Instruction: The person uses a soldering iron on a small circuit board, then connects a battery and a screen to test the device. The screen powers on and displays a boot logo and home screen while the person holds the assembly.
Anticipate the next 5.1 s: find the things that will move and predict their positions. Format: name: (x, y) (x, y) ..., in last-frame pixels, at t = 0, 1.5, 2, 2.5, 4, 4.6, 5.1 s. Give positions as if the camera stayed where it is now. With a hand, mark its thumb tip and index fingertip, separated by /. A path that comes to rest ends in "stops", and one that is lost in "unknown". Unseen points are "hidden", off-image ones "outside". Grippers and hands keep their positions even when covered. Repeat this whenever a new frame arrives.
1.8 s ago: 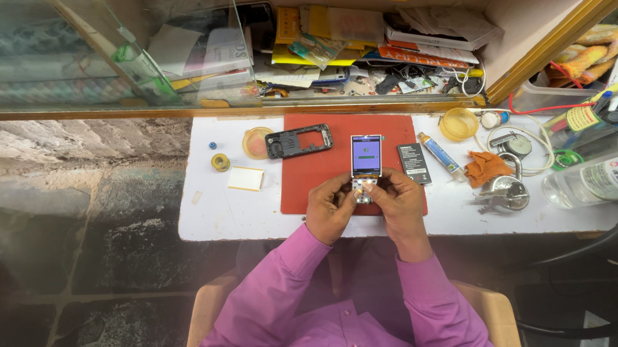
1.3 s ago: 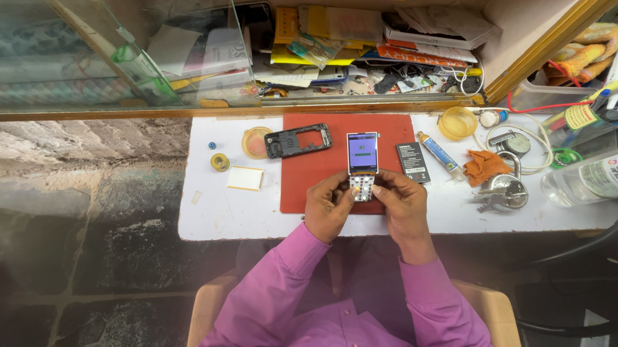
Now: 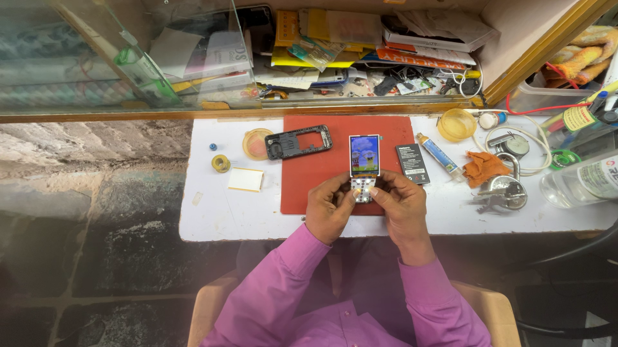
right hand: (372, 190)/(372, 173) (373, 203)/(373, 180) stops

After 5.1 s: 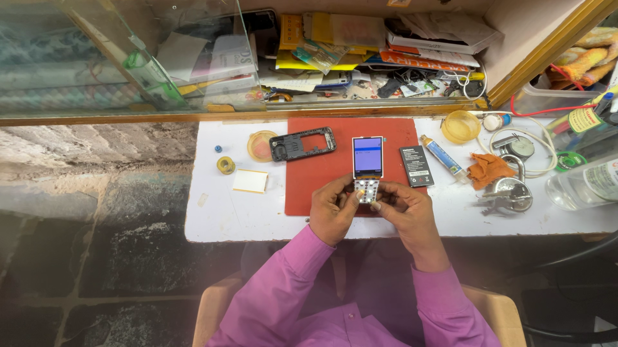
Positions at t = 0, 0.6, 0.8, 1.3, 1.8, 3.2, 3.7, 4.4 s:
right hand: (375, 206)/(375, 187) (376, 206)/(376, 185) (378, 204)/(376, 185) (378, 194)/(377, 186) (375, 203)/(372, 187) (367, 204)/(368, 187) stops

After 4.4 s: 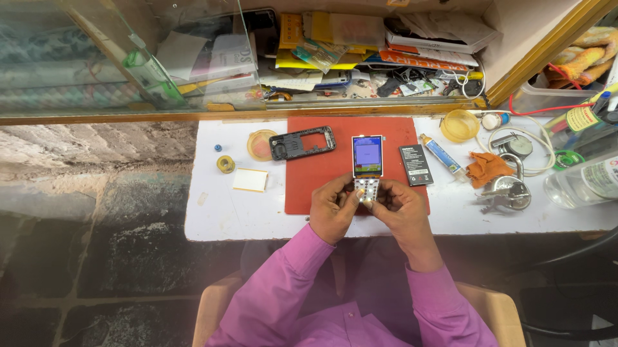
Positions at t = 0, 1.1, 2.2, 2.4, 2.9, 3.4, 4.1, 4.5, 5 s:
left hand: (360, 192)/(360, 174) (361, 193)/(360, 173) (359, 193)/(361, 176) (353, 195)/(358, 181) (348, 198)/(354, 193) (359, 193)/(360, 176) stops

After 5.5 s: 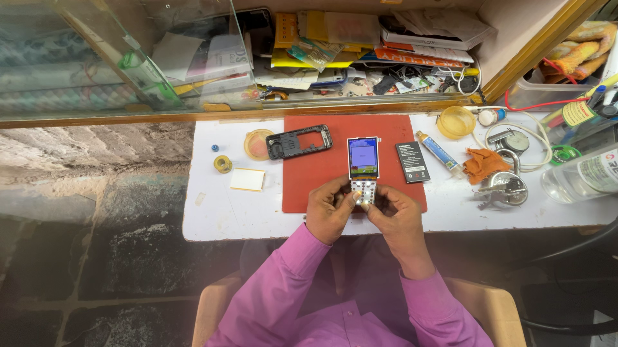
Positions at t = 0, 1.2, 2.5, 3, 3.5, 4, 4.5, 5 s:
right hand: (364, 205)/(364, 191) (372, 207)/(370, 189) (372, 207)/(372, 189) (375, 197)/(372, 190) (374, 196)/(372, 191) (373, 207)/(371, 189) stops

